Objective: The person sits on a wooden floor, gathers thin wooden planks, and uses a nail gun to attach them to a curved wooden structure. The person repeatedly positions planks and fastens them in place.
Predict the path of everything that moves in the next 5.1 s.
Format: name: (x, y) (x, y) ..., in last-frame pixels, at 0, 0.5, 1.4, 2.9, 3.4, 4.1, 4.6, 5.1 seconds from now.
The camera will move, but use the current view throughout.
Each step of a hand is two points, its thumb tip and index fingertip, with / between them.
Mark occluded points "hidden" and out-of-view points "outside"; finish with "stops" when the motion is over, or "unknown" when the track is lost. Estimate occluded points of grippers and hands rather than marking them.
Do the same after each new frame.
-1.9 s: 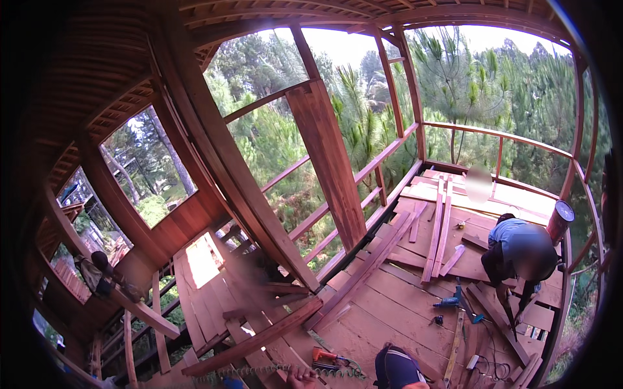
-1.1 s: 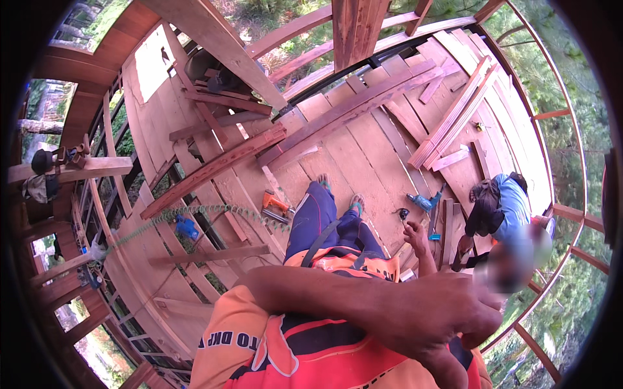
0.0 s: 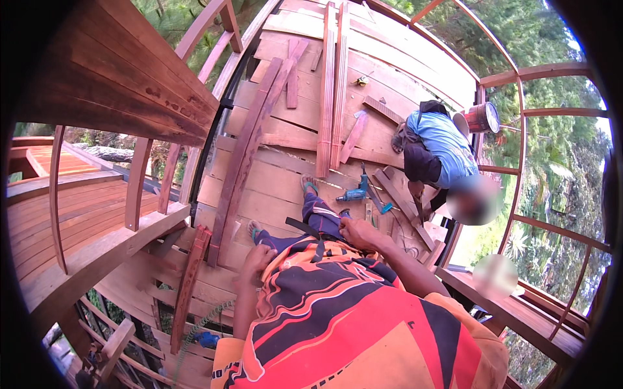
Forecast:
bundle of thin wooden planks: (326, 92) (326, 92) (326, 92) (326, 92) (324, 107) (313, 120) (313, 120) (312, 126)
left hand: (275, 250)/(266, 257) (292, 227)/(280, 232) (251, 240)/(241, 229) (316, 146)/(319, 143) (295, 153)/(297, 159) (313, 144)/(313, 148) stops
right hand: (342, 232)/(344, 228) (340, 223)/(342, 218) (273, 272)/(275, 267) (328, 157)/(339, 165) (310, 169)/(324, 168) (300, 187)/(312, 185) (297, 186)/(310, 184) (298, 181)/(304, 180)

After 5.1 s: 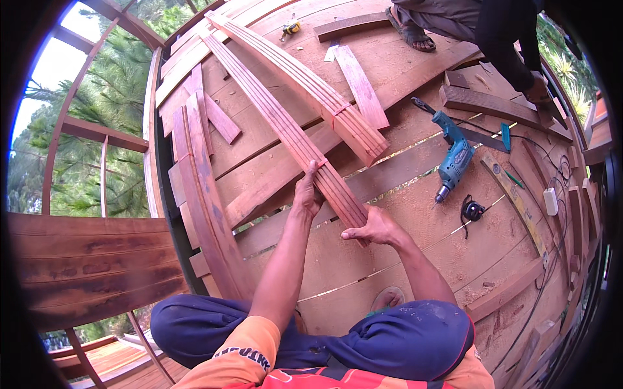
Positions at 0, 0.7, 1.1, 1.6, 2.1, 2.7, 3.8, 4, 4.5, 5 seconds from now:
bundle of thin wooden planks: (287, 131) (283, 133) (284, 128) (287, 138) (295, 149) (278, 131) (379, 271) (372, 268) (349, 226) (342, 223)
red string tie: (322, 165) (320, 168) (318, 169) (335, 193) (393, 259) (321, 245) hidden hidden hidden hidden
left hand: (312, 161)/(324, 165) (327, 159)/(327, 167) (311, 160)/(325, 166) (328, 184)/(336, 187) (385, 268)/(386, 263) (305, 233)/(321, 238) (325, 181)/(341, 187) (319, 191)/(336, 196) (305, 218)/(330, 209) (361, 234)/(371, 236)
right hand: (344, 237)/(357, 221) (331, 226)/(386, 144) (328, 224)/(354, 180) (334, 228)/(349, 187) (375, 234)/(384, 235) (337, 228)/(349, 187) (401, 347)/(436, 326) (388, 313)/(414, 286) (465, 352)/(477, 335) (463, 359)/(473, 348)

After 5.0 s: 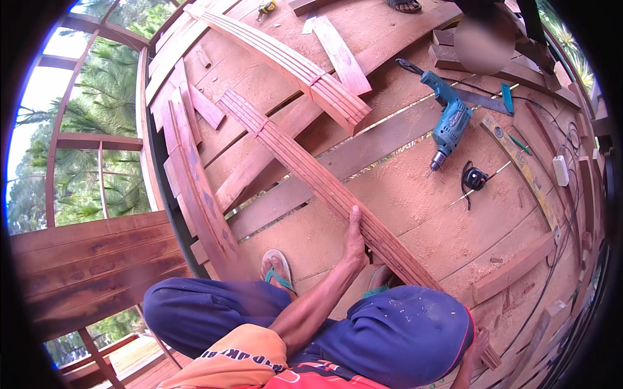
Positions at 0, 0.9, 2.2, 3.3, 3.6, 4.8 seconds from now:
bundle of thin wooden planks: (336, 196) (325, 183) (316, 167) (334, 178) stops
red string tie: (262, 126) (262, 126) (224, 93) hidden hidden hidden
left hand: (353, 208)/(368, 210) (325, 183)/(325, 200) (238, 90)/(243, 93) (189, 76)/(185, 62) (144, 118)/(154, 78) (230, 275)/(234, 245)
right hand: (472, 342)/(482, 330) (437, 260)/(453, 211) (309, 185)/(324, 156) (298, 184)/(317, 146) (352, 200)/(374, 169) (418, 251)/(428, 235)

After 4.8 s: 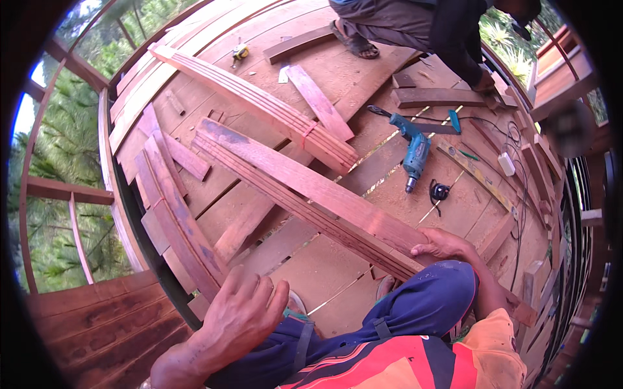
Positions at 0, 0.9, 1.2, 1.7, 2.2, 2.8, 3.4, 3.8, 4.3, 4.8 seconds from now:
single reddish wooden plank: (336, 197) (41, 260) hidden hidden hidden hidden hidden hidden hidden hidden

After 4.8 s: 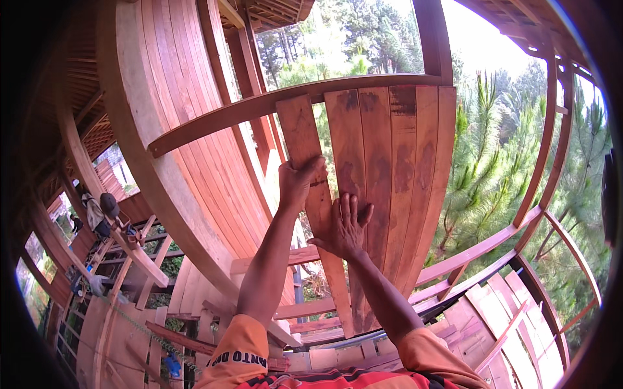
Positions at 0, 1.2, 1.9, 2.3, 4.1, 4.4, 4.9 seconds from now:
single reddish wooden plank: (321, 214) (324, 202) (328, 211) (331, 212) (329, 249) (333, 235) (311, 225)
left hand: (321, 160)/(319, 159) (328, 163)/(327, 159) (340, 162)/(334, 159) (341, 163)/(336, 159) (338, 156)/(330, 144) (333, 154)/(328, 147) (305, 141)/(295, 138)
right hand: (313, 243)/(338, 200) (318, 238)/(335, 209) (322, 236)/(344, 203) (323, 237)/(344, 204) (322, 232)/(339, 198) (317, 249)/(338, 209) (337, 297)/(323, 305)

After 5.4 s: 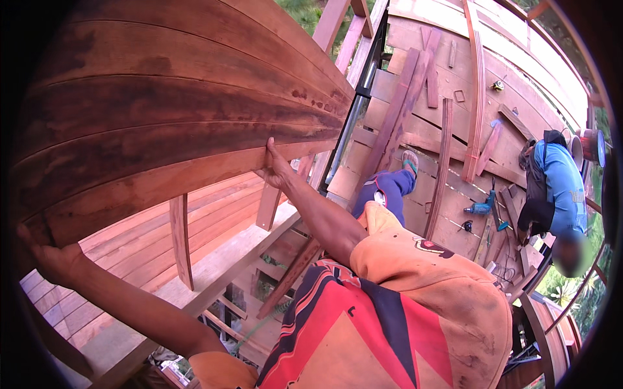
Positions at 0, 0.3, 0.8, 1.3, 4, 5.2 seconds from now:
single reddish wooden plank: (156, 187) (149, 188) (148, 189) (116, 172) (213, 168) (187, 166)
left hand: (18, 223)/(23, 213) (22, 224)/(28, 210) (26, 223)/(31, 211) (29, 205)/(29, 200) unknown
right hand: (272, 137)/(256, 145) (272, 136)/(258, 145) (275, 138)/(259, 148) (280, 131)/(265, 137) (416, 263)/(417, 261) (435, 272)/(432, 272)

